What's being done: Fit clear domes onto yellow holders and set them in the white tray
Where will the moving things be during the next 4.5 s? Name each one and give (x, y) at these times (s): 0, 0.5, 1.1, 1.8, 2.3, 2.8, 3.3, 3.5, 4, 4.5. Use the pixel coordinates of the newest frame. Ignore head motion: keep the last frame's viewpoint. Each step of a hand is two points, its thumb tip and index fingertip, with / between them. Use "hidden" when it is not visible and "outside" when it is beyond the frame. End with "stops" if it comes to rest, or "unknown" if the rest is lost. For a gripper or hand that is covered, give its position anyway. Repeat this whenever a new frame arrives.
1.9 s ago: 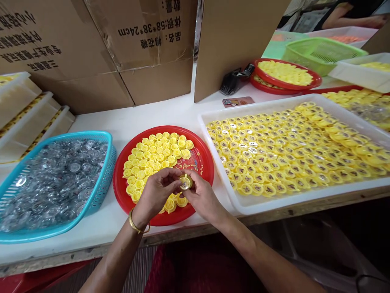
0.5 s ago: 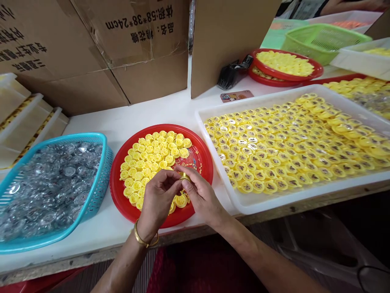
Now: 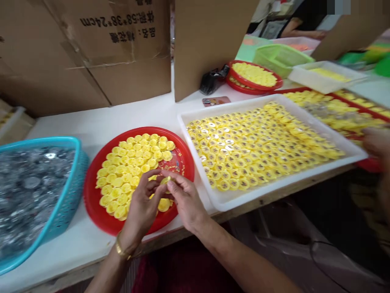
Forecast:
yellow holder with clear dome: (166, 181) (216, 186) (220, 194) stops
left hand: (167, 183)/(160, 173) (209, 187)/(204, 174) (185, 191)/(183, 187) (186, 194)/(182, 191) (184, 194)/(181, 192) (182, 193)/(180, 191) stops
right hand: (167, 181)/(161, 171) (219, 188)/(213, 180) (220, 189)/(220, 194) (219, 195)/(211, 187) (220, 195)/(218, 190) (224, 189)/(223, 192) (228, 195)/(223, 196) (228, 191)/(227, 194) (226, 190)/(226, 193) (229, 187)/(230, 192)

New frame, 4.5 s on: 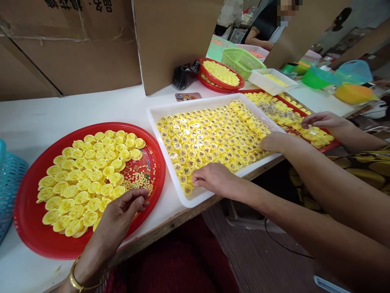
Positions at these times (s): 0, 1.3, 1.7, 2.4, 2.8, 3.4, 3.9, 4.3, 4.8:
yellow holder: hidden (115, 177) (112, 179) (140, 177) (141, 179) (118, 183) (118, 189) (125, 185) (117, 189)
left hand: (147, 195)/(148, 193) outside outside (56, 195)/(65, 195) (92, 194)/(99, 183) (100, 194)/(103, 184) (104, 195)/(108, 185) (107, 194)/(110, 182) (96, 195)/(103, 185)
right hand: (198, 181)/(198, 186) (119, 178)/(113, 174) (116, 181)/(110, 175) (141, 182)/(135, 173) (141, 184)/(141, 179) (115, 191)/(117, 177) (124, 184)/(121, 177) (128, 182)/(126, 174) (121, 182)/(119, 179)

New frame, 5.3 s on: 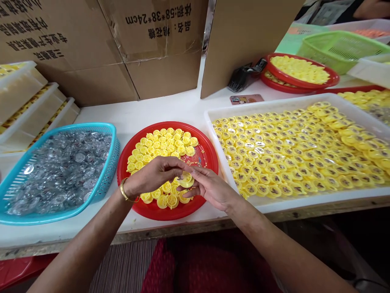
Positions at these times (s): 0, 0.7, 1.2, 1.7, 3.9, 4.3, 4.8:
yellow holder: (186, 179) (188, 177) (188, 181) (205, 187) (214, 120) (213, 120) (218, 115)
clear plastic dome: (185, 176) (188, 175) (188, 179) (205, 185) (214, 119) (214, 119) (218, 114)
left hand: (184, 172)/(192, 171) (188, 173)/(188, 171) (195, 176)/(189, 177) (204, 178)/(200, 173) unknown
right hand: (188, 170)/(182, 172) (188, 164)/(186, 171) (189, 171)/(185, 177) (210, 173)/(192, 177) (214, 116)/(215, 118) (219, 115)/(217, 117) (223, 117)/(221, 118)

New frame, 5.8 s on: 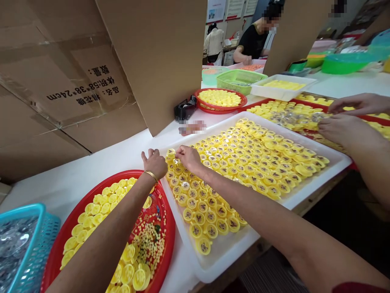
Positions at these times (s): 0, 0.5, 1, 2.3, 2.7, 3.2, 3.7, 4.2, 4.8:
yellow holder: (171, 155) (163, 156) (161, 153) (173, 158) (174, 157) (173, 161) hidden hidden hidden
clear plastic dome: (171, 154) (163, 156) (161, 152) (173, 158) (174, 157) (173, 161) hidden hidden hidden
left hand: (164, 163)/(165, 164) (162, 157)/(164, 152) (162, 153)/(161, 150) (169, 171)/(172, 168) (168, 166)/(169, 164) (168, 165)/(168, 164) (168, 166)/(170, 164) (167, 164)/(167, 158) (172, 167)/(170, 160)
right hand: (176, 155)/(176, 156) (167, 157)/(167, 158) (166, 165)/(168, 159) (175, 167)/(174, 166) (175, 169)/(175, 167) (170, 180)/(170, 179) (172, 183)/(171, 180) stops

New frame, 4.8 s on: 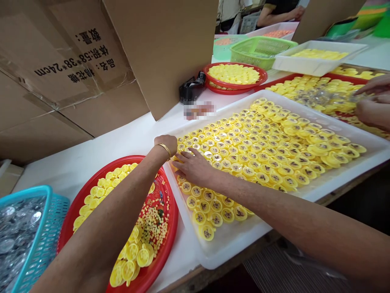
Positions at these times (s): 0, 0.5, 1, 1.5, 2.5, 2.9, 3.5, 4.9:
left hand: (176, 153)/(174, 145) (174, 150)/(173, 144) (174, 151)/(174, 144) (175, 155)/(174, 150) (169, 153)/(173, 149) (171, 151)/(172, 154) (171, 161)/(174, 162) (138, 192)/(144, 186)
right hand: (176, 172)/(174, 165) (177, 172)/(175, 165) (178, 171)/(176, 165) (178, 173)/(176, 165) (178, 172)/(176, 166) (177, 172)/(175, 165) (178, 172)/(174, 164) (174, 172)/(169, 158)

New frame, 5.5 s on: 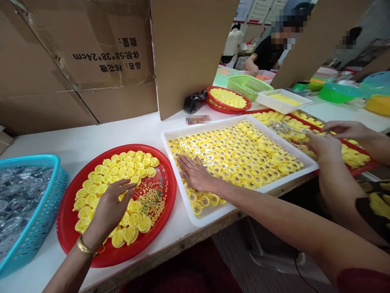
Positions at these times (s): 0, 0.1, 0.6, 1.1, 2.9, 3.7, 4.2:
yellow holder: hidden hidden hidden hidden hidden (137, 181) (147, 187)
left hand: (134, 188)/(137, 184) (135, 190)/(138, 186) (129, 197)/(132, 191) (129, 198)/(132, 194) (91, 197)/(101, 190) (0, 225)/(14, 220) (45, 220)/(51, 205)
right hand: (179, 171)/(176, 158) (180, 172)/(176, 159) (184, 170)/(182, 156) (204, 148)/(207, 138) (212, 117)/(213, 110) (137, 183)/(137, 178) (145, 193)/(145, 182)

